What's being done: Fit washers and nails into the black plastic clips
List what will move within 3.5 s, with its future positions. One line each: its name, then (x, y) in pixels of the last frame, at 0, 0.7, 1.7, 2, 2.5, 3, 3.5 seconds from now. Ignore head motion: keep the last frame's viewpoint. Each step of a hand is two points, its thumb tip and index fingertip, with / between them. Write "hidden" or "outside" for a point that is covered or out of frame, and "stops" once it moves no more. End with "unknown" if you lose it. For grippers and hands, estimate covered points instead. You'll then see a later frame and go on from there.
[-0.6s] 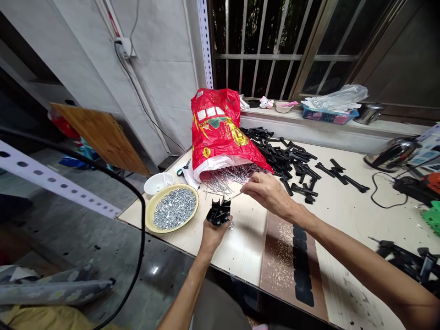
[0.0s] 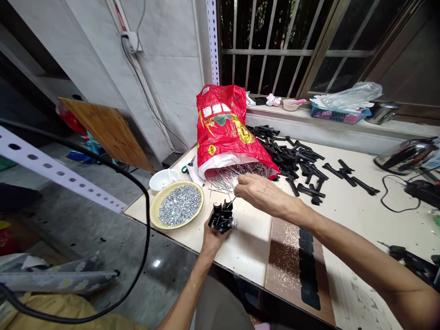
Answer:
bunch of black plastic clips: (221, 217) (220, 219) (208, 211) (213, 212) (223, 211) (214, 212) (212, 208)
thin metal nail: hidden hidden hidden (220, 190) (228, 198) hidden hidden
left hand: (233, 223)/(225, 209) (236, 222)/(230, 212) (227, 217)/(224, 209) (229, 215)/(222, 209) (233, 217)/(230, 209) (227, 217)/(222, 212) (222, 214)/(218, 211)
right hand: (238, 193)/(243, 199) (232, 206)/(234, 205) (228, 198)/(224, 197) (225, 186)/(223, 185) (231, 195)/(231, 184) (227, 192)/(228, 194) (245, 179)/(240, 179)

